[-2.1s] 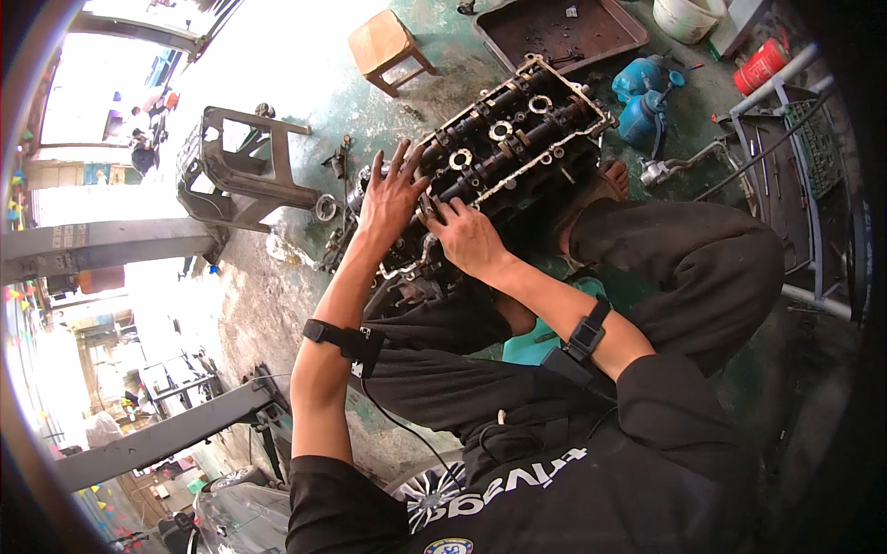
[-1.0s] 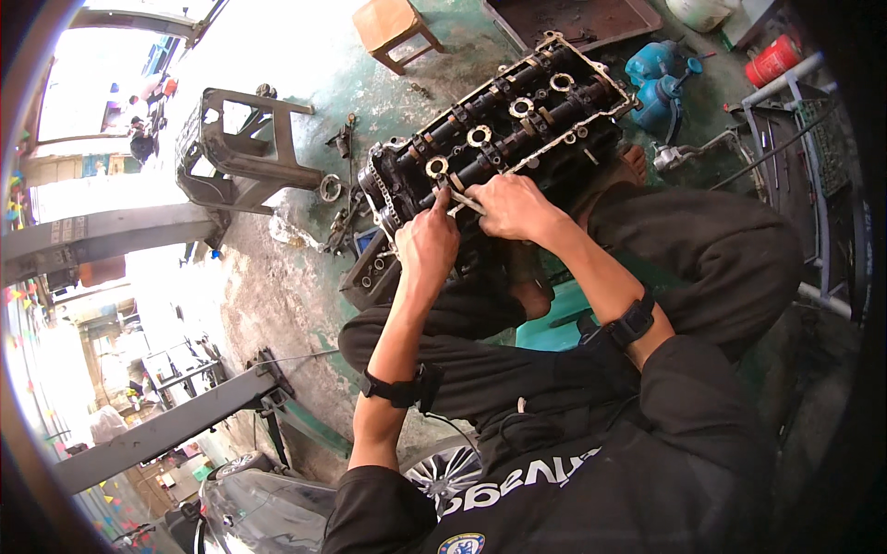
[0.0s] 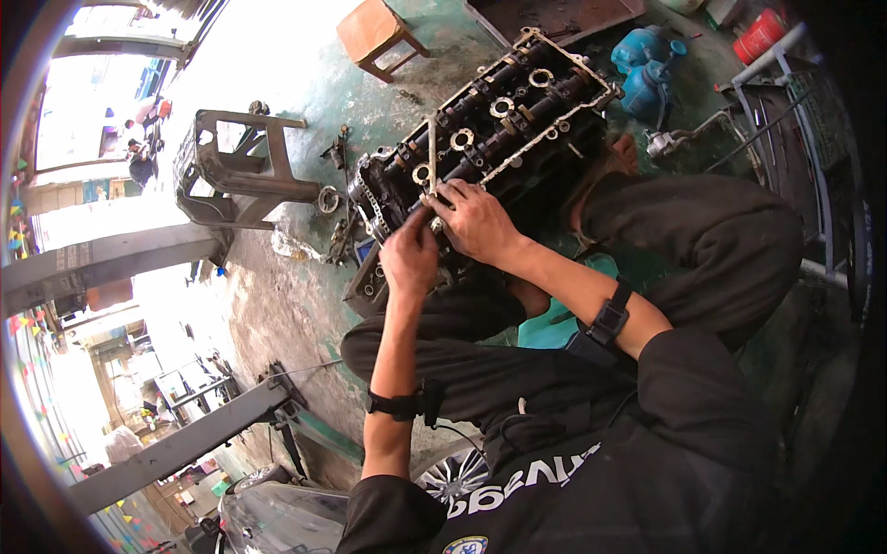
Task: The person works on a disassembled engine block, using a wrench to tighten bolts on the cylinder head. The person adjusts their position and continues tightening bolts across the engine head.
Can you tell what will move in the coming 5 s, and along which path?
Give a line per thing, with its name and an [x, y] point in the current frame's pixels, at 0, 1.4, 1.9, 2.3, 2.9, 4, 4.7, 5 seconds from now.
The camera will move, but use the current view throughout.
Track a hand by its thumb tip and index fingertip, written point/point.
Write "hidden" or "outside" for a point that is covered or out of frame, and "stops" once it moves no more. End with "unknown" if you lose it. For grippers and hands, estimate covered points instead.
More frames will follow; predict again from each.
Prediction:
silver combination wrench: [432, 155] [455, 236] [471, 266] [456, 201] [397, 180] [454, 240] [401, 179] [407, 172]
left hand: [425, 221]/[426, 201] [423, 220]/[421, 196] [422, 220]/[428, 193] [423, 213]/[428, 192] [394, 216]/[397, 185] [421, 219]/[429, 193] stops
right hand: [449, 217]/[434, 194] [469, 205]/[444, 196] [442, 247]/[441, 238] [474, 228]/[482, 227] [450, 223]/[436, 198] [464, 205]/[447, 197] [456, 211]/[456, 174] [448, 214]/[437, 192]

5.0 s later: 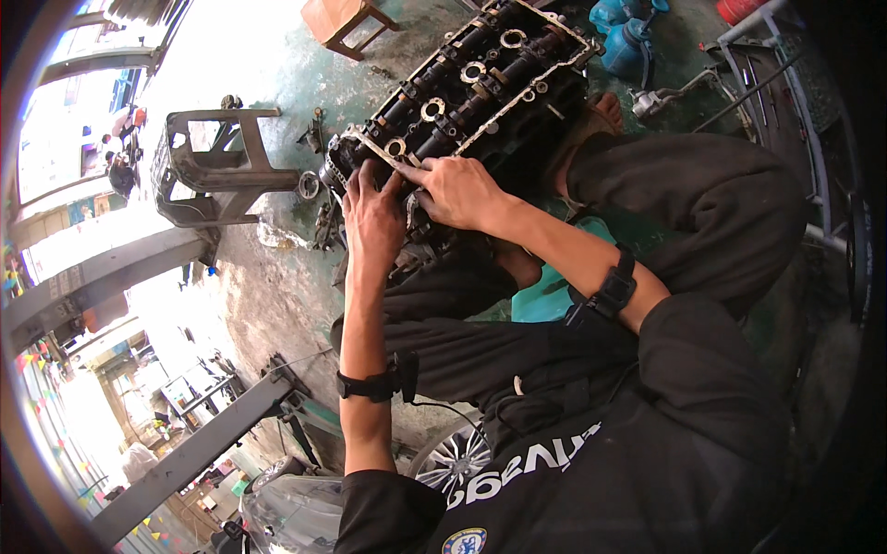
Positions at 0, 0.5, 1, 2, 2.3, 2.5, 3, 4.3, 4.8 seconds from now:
silver combination wrench: [377, 150] [379, 161] [381, 197] [451, 148] [420, 126] [421, 120] [391, 126] [362, 185] [437, 247]
left hand: [391, 200]/[399, 172] [368, 162]/[379, 138] [365, 221]/[364, 203] [408, 199]/[400, 170] [404, 196]/[402, 172] [400, 198]/[400, 169] [400, 205]/[401, 177] [311, 196]/[315, 189] [424, 241]/[430, 243]
right hand: [424, 189]/[411, 168] [423, 208]/[402, 174] [421, 203]/[407, 171] [448, 243]/[452, 234] [435, 180]/[430, 146] [437, 188]/[411, 155] [432, 194]/[405, 169] [417, 200]/[406, 173] [416, 198]/[404, 174]

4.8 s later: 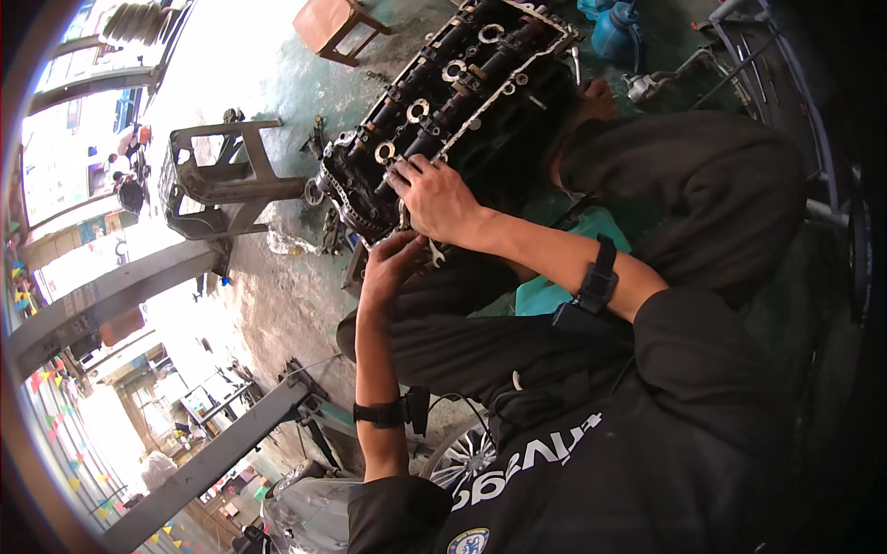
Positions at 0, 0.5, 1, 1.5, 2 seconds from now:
silver combination wrench: [431, 245] [418, 185] [406, 126] [379, 146] [355, 165]
left hand: [418, 240]/[424, 242] [397, 201]/[385, 173] [400, 208]/[393, 177] [389, 187]/[379, 150] [401, 179]/[390, 154]
right hand: [408, 199]/[396, 176] [417, 182]/[410, 165] [423, 174]/[411, 156] [430, 180]/[397, 162] [430, 183]/[401, 163]

